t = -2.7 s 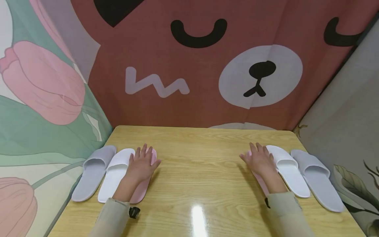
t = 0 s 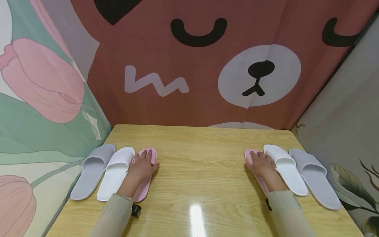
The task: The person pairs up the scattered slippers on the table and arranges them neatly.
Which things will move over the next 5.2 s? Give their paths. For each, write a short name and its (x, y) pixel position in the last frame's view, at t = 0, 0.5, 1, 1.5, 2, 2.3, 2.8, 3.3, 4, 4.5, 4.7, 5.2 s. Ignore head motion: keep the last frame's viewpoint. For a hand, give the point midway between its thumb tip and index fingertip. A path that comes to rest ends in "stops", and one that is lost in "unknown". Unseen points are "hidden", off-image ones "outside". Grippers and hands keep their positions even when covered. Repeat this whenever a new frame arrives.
pink slipper: (144, 174) (144, 175) (144, 175) (146, 172) (150, 169) (153, 168) (158, 165) (164, 162) (171, 160) (175, 159) (177, 159) (179, 158)
pink slipper: (260, 174) (260, 174) (260, 174) (256, 172) (251, 167) (247, 165) (243, 163) (239, 160) (233, 159) (229, 158) (228, 157) (225, 157)
left hand: (155, 157) (154, 156) (154, 156) (156, 153) (159, 151) (162, 149) (168, 147) (174, 145) (180, 142) (184, 142) (186, 141) (188, 141)
right hand: (251, 159) (250, 158) (252, 157) (248, 153) (244, 149) (241, 147) (238, 145) (233, 142) (228, 141) (225, 140) (223, 140) (221, 140)

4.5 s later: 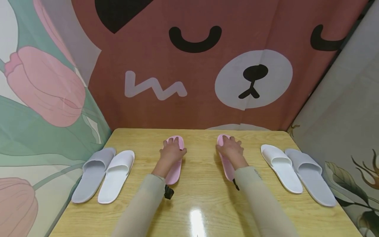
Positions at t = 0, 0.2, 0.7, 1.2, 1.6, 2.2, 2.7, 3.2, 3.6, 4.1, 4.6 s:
pink slipper: (174, 160) (176, 160) (178, 159) (182, 157) (185, 156) (186, 155) (188, 154) (189, 153) (190, 150) stops
pink slipper: (227, 158) (226, 158) (223, 157) (220, 157) (217, 156) (214, 155) (212, 155) (211, 152) (212, 151) stops
left hand: (183, 144) (184, 143) (187, 143) (191, 142) (194, 141) (195, 139) (197, 139) (198, 138) stops
right hand: (223, 141) (221, 141) (219, 141) (216, 140) (213, 140) (209, 139) stops

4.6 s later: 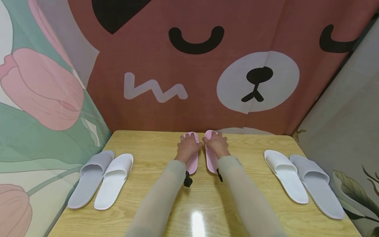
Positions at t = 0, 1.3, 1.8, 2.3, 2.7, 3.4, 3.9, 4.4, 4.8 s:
left hand: (199, 139) (199, 139) (200, 137) (199, 137) (199, 138) (198, 137) (195, 137) (192, 138) (189, 139)
right hand: (210, 136) (208, 136) (209, 137) (209, 138) (210, 138) (213, 137) (215, 136) (219, 137) (221, 135)

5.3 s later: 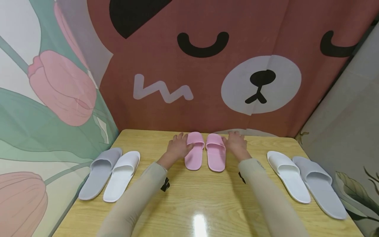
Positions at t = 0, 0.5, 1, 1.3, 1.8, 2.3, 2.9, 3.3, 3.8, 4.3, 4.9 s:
right hand: (228, 135) (233, 136) (237, 137) (239, 137) (243, 138) (246, 139) (249, 141) (252, 141) (256, 143) (260, 145) (266, 148)

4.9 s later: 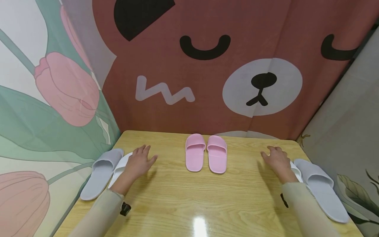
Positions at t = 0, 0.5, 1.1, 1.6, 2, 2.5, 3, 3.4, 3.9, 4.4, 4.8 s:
left hand: (154, 151) (149, 152) (145, 154) (143, 157) (140, 157) (139, 158) stops
right hand: (267, 150) (271, 152) (274, 154) (277, 158) stops

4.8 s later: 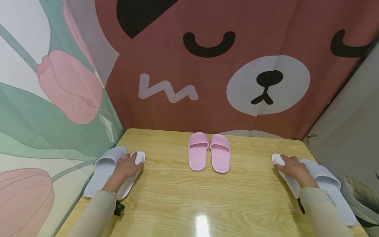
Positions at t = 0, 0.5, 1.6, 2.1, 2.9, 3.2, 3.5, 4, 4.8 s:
white slipper: (129, 175) (129, 175) (132, 173) (134, 171) (136, 169) (136, 168) (136, 167) (139, 166) (141, 164)
white slipper: (293, 180) (293, 180) (282, 172) (277, 171) (269, 167) (266, 166) (264, 164) (258, 162) (251, 160)
left hand: (139, 158) (139, 158) (142, 155) (143, 154) (145, 151) (146, 151) (145, 150) (147, 148) (149, 147)
right hand: (281, 160) (282, 160) (276, 153) (271, 151) (263, 148) (261, 147) (259, 146) (254, 144) (247, 142)

